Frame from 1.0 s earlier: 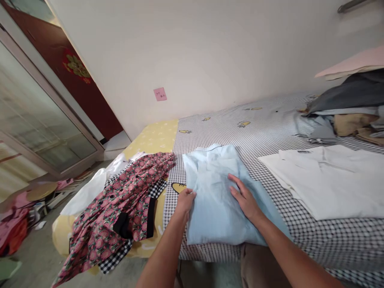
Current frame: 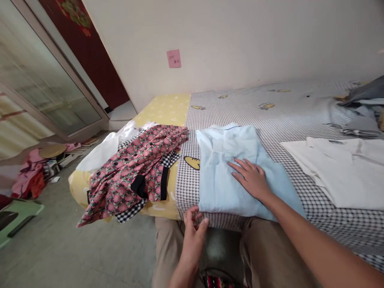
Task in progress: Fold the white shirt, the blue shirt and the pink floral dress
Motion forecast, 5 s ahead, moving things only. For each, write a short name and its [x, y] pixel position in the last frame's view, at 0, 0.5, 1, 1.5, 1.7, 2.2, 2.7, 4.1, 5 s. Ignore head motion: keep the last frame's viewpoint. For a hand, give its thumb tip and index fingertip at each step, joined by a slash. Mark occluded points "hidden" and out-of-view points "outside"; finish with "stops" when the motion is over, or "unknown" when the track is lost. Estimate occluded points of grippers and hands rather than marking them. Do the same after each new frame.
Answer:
left hand: [206, 216]/[198, 209] [218, 208]/[217, 208] [205, 195]/[206, 213] [212, 184]/[217, 175] [222, 170]/[224, 161] [218, 167]/[217, 157] stops
right hand: [233, 172]/[228, 164] [234, 172]/[229, 164] [232, 172]/[228, 163] [230, 171]/[226, 162] [229, 172]/[225, 162] [247, 170]/[240, 159] [265, 178]/[256, 181] [263, 147]/[264, 135] [258, 183]/[259, 169]

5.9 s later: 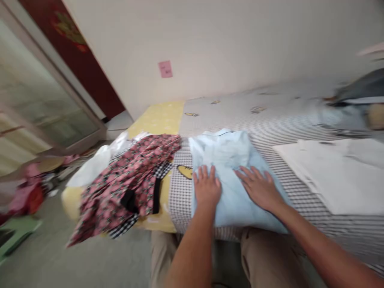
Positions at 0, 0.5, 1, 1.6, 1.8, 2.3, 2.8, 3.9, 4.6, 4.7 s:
light blue shirt: [231, 180] [230, 177] [230, 175] [227, 174] [227, 173] [227, 173] [225, 178] [222, 181] stops
right hand: [241, 179]/[233, 170] [239, 179]/[233, 170] [238, 178]/[232, 168] [238, 177]/[232, 168] [238, 177]/[232, 167] [238, 177]/[232, 167] [237, 177]/[231, 167] [256, 168]/[248, 164] [241, 174]/[238, 171] [243, 173]/[241, 173]

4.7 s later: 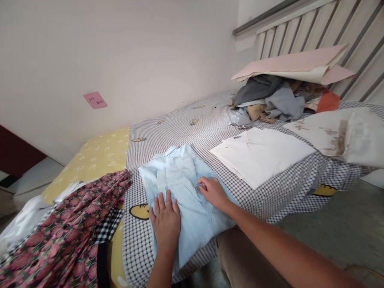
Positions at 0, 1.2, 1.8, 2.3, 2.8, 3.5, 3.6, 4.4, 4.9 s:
left hand: [173, 203]/[168, 192] [174, 203]/[168, 192] [170, 203]/[163, 194] [174, 204]/[169, 193] [174, 203]/[169, 193] [175, 203]/[169, 193] [175, 203]/[169, 193] [130, 227]/[138, 212] [141, 251]/[161, 221]
right hand: [198, 186]/[197, 187] [193, 189]/[186, 186] [189, 193]/[189, 189] [191, 186]/[194, 185] [187, 187]/[191, 189] [193, 183]/[187, 180] [192, 196]/[185, 190] [189, 198]/[183, 189] [189, 198]/[184, 188]

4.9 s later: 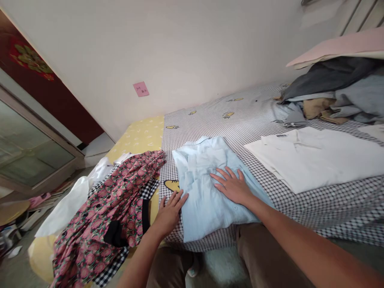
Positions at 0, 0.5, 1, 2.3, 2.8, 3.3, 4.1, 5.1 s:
light blue shirt: [212, 187] [208, 187] [212, 187] [214, 186] [209, 179] [218, 208] [207, 184] [211, 181]
left hand: [170, 213]/[187, 196] [173, 208]/[184, 192] [174, 209]/[185, 190] [180, 237]/[191, 203] [183, 204]/[190, 195] [180, 227]/[179, 208] [174, 172]/[180, 178] [180, 176]/[182, 182]
right hand: [215, 184]/[211, 174] [217, 180]/[212, 168] [280, 199]/[248, 190] [247, 195]/[236, 186] [246, 189]/[234, 185] [273, 231]/[264, 225] [222, 161]/[222, 160] [200, 175]/[198, 167]

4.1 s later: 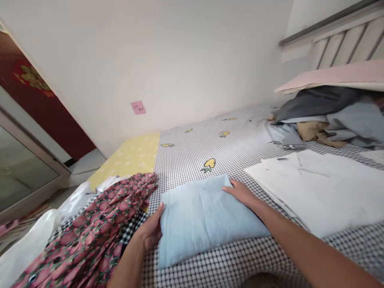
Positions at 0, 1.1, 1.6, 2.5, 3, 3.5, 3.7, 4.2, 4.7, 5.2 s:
left hand: [166, 203]/[174, 209] [174, 208]/[175, 215] unknown
right hand: [222, 188]/[222, 186] [197, 206]/[195, 194] unknown

